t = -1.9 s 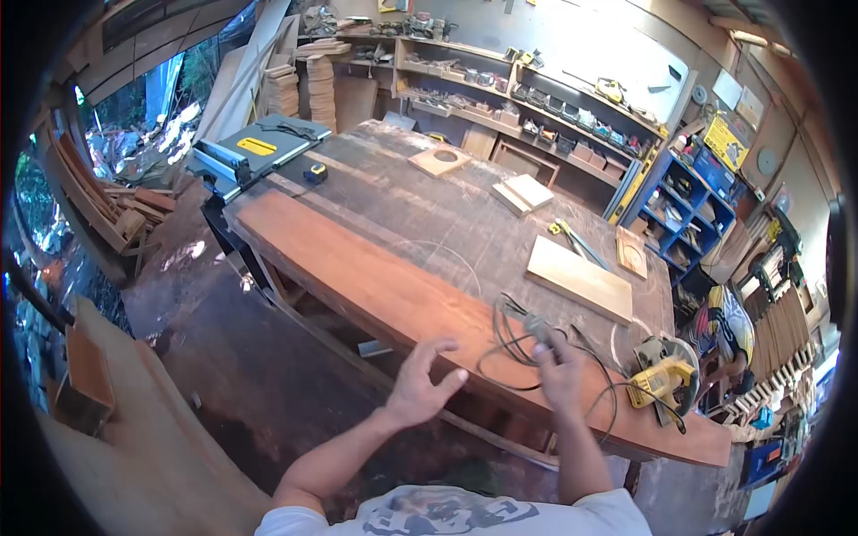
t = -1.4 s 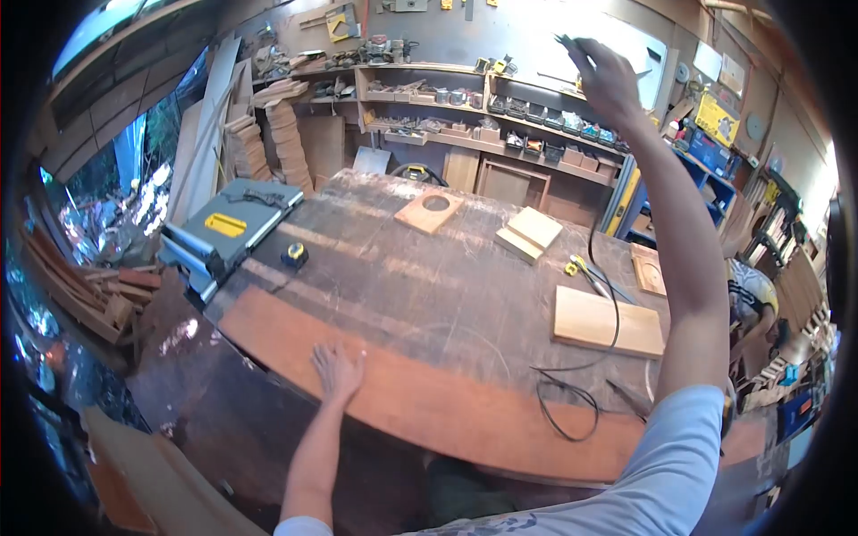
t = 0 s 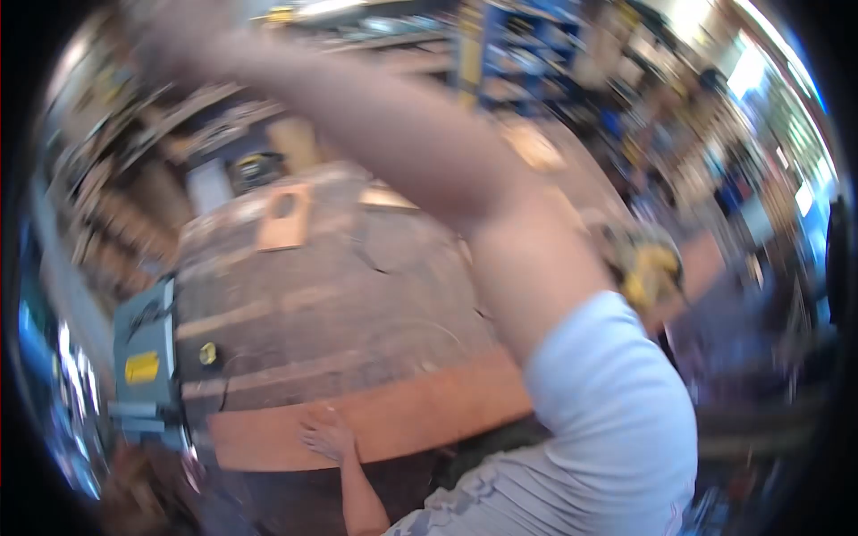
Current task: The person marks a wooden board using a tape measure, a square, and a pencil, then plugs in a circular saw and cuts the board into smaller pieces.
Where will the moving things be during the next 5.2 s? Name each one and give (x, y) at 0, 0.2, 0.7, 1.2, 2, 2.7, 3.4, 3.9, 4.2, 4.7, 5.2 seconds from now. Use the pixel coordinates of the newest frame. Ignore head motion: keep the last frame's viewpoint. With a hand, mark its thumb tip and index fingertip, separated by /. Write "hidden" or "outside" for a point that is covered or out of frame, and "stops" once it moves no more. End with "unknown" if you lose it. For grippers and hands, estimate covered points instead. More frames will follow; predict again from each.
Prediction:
yellow circular saw: (643, 272) (643, 272) (643, 272) (645, 271) (634, 267) (726, 284) (720, 308) (715, 303) stops
black power cord: (472, 288) (636, 344) stops
long reddish wooden board: (429, 409) (429, 409) (429, 409) (429, 409) (429, 409) (571, 315) (586, 283) (590, 293) (594, 295) (597, 288) (596, 286)
metal try square: (568, 289) (568, 289) (568, 289) (575, 289) (529, 212) (547, 227) stops
left hand: (328, 412)/(303, 420) (330, 408)/(303, 415) (551, 429)/(541, 422) (626, 296)/(621, 287) (546, 223)/(540, 210) (615, 353)/(601, 323) (654, 270)/(639, 262) stops
right hand: (162, 33)/(157, 3) (441, 395)/(429, 377) (688, 357)/(688, 346) (685, 284)/(685, 263) (671, 272)/(661, 259) (743, 292)/(741, 281) (740, 314)/(739, 303) (734, 303)/(730, 300) (734, 301)/(731, 301) (731, 305)/(730, 302) (729, 308)/(728, 303)

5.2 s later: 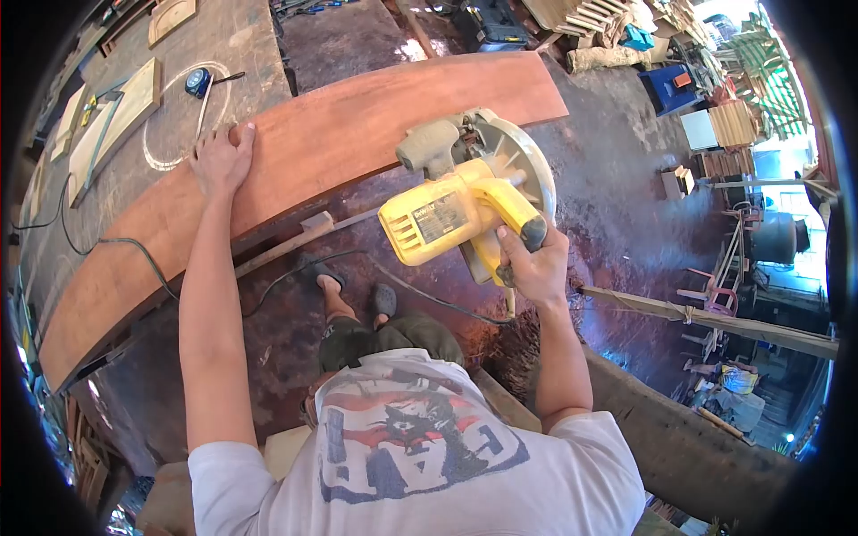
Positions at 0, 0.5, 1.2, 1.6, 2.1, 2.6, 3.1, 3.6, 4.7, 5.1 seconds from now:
long reddish wooden board: (284, 157) (280, 161) (283, 159) (287, 160) (287, 161) (286, 165) (288, 172) (288, 183) (295, 213) (299, 231)
left hand: (249, 125)/(225, 124) (249, 128)/(227, 127) (249, 129)/(227, 127) (250, 129)/(227, 129) (249, 131)/(228, 131) (248, 135)/(225, 135) (251, 140)/(227, 140) (255, 150)/(231, 145) (263, 183)/(238, 171) (267, 202)/(241, 188)

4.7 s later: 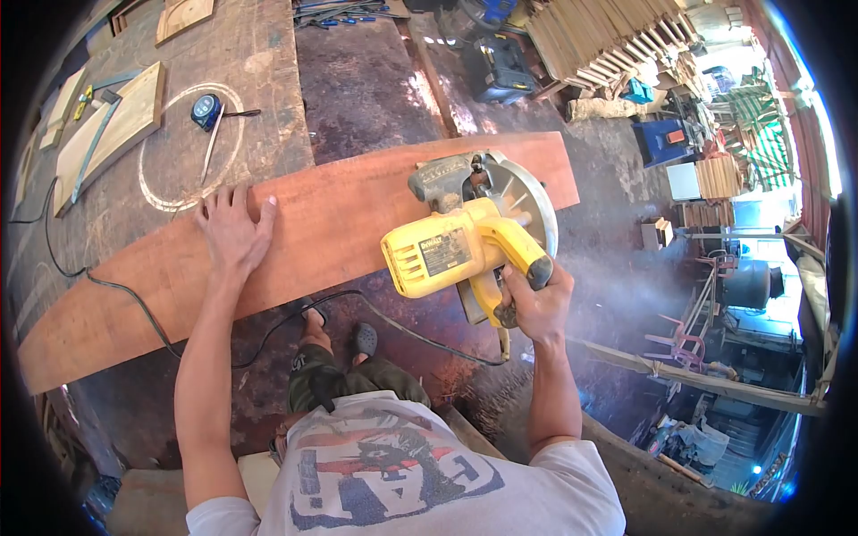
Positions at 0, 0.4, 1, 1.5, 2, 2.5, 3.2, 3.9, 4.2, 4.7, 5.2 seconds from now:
yellow circular saw: (469, 241) (471, 242) (476, 249) (516, 222) (508, 303) (447, 196) (562, 348) (541, 388) (561, 364) (499, 391) (465, 403)
long reddish wooden board: (295, 237) (298, 256) (306, 301) (340, 310) (277, 414) (199, 341) (284, 314) (404, 245) (371, 267) (271, 278) (258, 277)
left hand: (269, 202)/(243, 185) (271, 222)/(245, 203) (283, 264)/(255, 245) (335, 274)/(304, 252) (315, 376)/(280, 347) (196, 397)/(162, 343) (376, 239)/(369, 192) (521, 176)/(476, 180) (460, 157)/(437, 129) (154, 292)/(127, 275) (194, 266)/(170, 250)
right hand: (509, 270)/(509, 260) (512, 271)/(512, 262) (515, 273)/(513, 262) (533, 220)/(538, 207) (529, 297)/(523, 307) (476, 213)/(485, 217) (577, 363)/(572, 369) (550, 402)/(547, 406) (573, 386)/(572, 377) (533, 427)/(536, 402) (489, 425)/(490, 407)

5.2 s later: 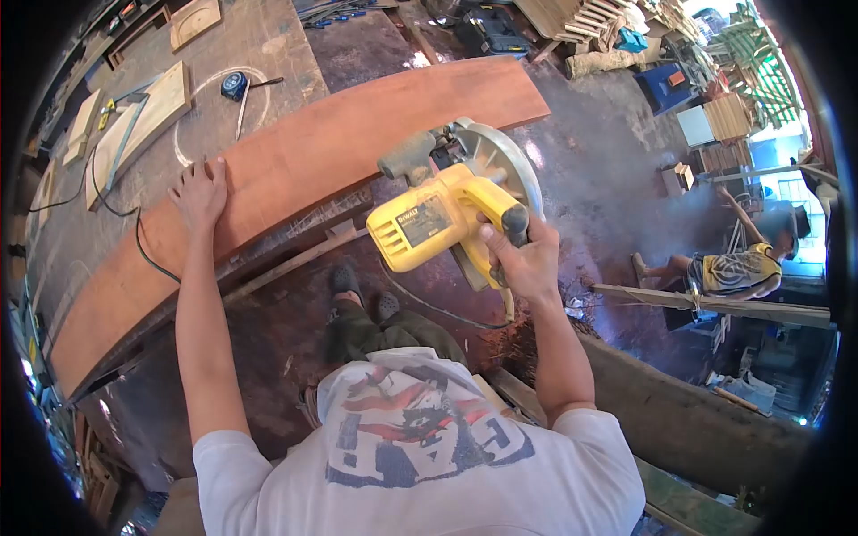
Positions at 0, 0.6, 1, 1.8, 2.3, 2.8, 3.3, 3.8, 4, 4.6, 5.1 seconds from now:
long reddish wooden board: (275, 172) (269, 180) (272, 174) (270, 175) (269, 182) (266, 181) (270, 178) (268, 183) (269, 187) (272, 192) (278, 198)
left hand: (219, 160)/(199, 157) (217, 162)/(197, 158) (218, 162)/(198, 159) (218, 162)/(198, 160) (219, 164)/(198, 162) (218, 163)/(199, 162) (219, 163)/(200, 162) (220, 166)/(201, 163) (221, 168)/(202, 165) (221, 173)/(202, 170) (223, 180)/(203, 176)

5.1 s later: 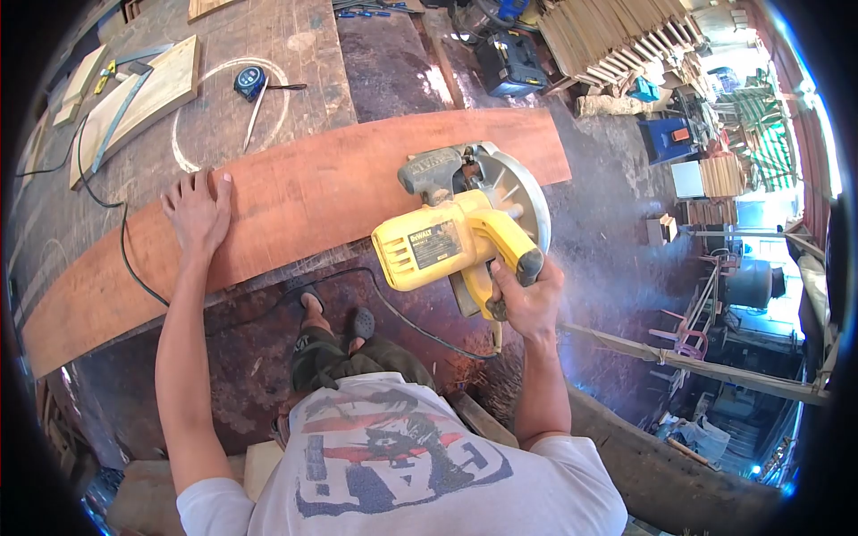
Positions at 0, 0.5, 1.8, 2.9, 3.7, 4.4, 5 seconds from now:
yellow circular saw: (461, 233) (465, 233) (475, 237) (469, 199) (456, 174) (441, 141) (615, 194)
long reddish wooden board: (279, 206) (282, 218) hidden (308, 316) (280, 308) (237, 296) (418, 192)
right hand: (495, 266)/(500, 250) (499, 267)/(503, 251) (509, 266)/(513, 245) (492, 202)/(489, 199) (490, 188)/(492, 188) (475, 158)/(480, 153) (631, 206)/(630, 209)

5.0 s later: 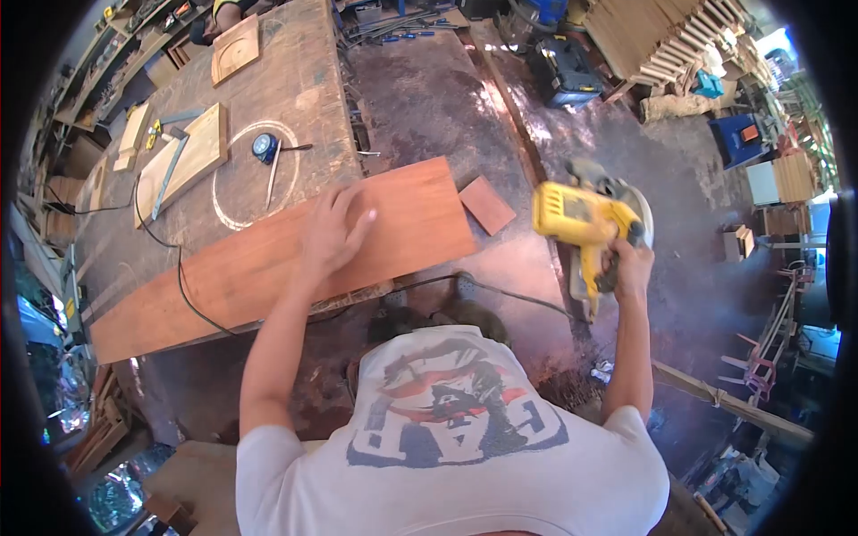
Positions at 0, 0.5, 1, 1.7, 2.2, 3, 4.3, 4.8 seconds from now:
yellow circular saw: (594, 225) (612, 355) (602, 330) (446, 378) (395, 338) stops
black power cord: (225, 330) (225, 330) (225, 330) (148, 281) (174, 371) stops
long reddish wooden board: (288, 257) (402, 213) (390, 211) (252, 266) (258, 268) stops
left hand: (370, 217)/(354, 190) (477, 164)/(439, 171) (517, 125)/(499, 128) (152, 289)/(145, 282) (238, 234)/(229, 220) stops
right hand: (614, 240)/(614, 243) (625, 360)/(624, 365) (618, 349)/(617, 349) (463, 431)/(464, 421) (416, 387)/(420, 371) (413, 376)/(422, 365) (421, 368)/(425, 356) (420, 368)/(425, 361)

